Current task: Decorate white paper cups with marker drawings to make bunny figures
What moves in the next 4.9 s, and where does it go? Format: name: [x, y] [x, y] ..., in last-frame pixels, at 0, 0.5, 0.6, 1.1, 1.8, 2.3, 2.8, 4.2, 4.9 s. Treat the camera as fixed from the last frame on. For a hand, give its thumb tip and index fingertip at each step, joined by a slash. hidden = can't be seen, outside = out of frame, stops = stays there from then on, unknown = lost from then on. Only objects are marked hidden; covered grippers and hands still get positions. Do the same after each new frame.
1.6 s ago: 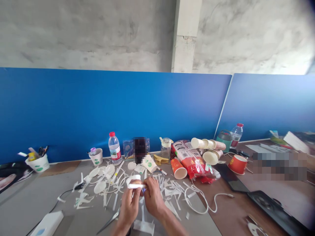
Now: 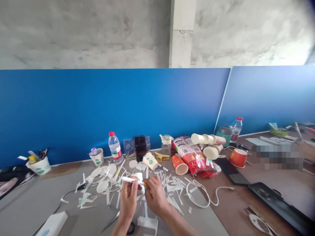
white marker with yellow band: [134, 181] [137, 185] [131, 181] [125, 180] [121, 181] [123, 181] [130, 181] [122, 181] [133, 186]
left hand: [137, 179]/[138, 182] [139, 181]/[141, 188] [136, 180]/[138, 183] [124, 175]/[130, 179] [119, 176]/[126, 182] [121, 176]/[127, 182] [130, 178]/[134, 183] [121, 177]/[127, 181] [137, 181]/[141, 185]
right hand: [147, 187]/[140, 186] [150, 186]/[144, 188] [149, 187]/[143, 182] [153, 171]/[148, 167] [137, 157]/[136, 158] [140, 166]/[137, 169] [145, 188]/[136, 187] [139, 154]/[138, 157] [145, 187]/[140, 189]

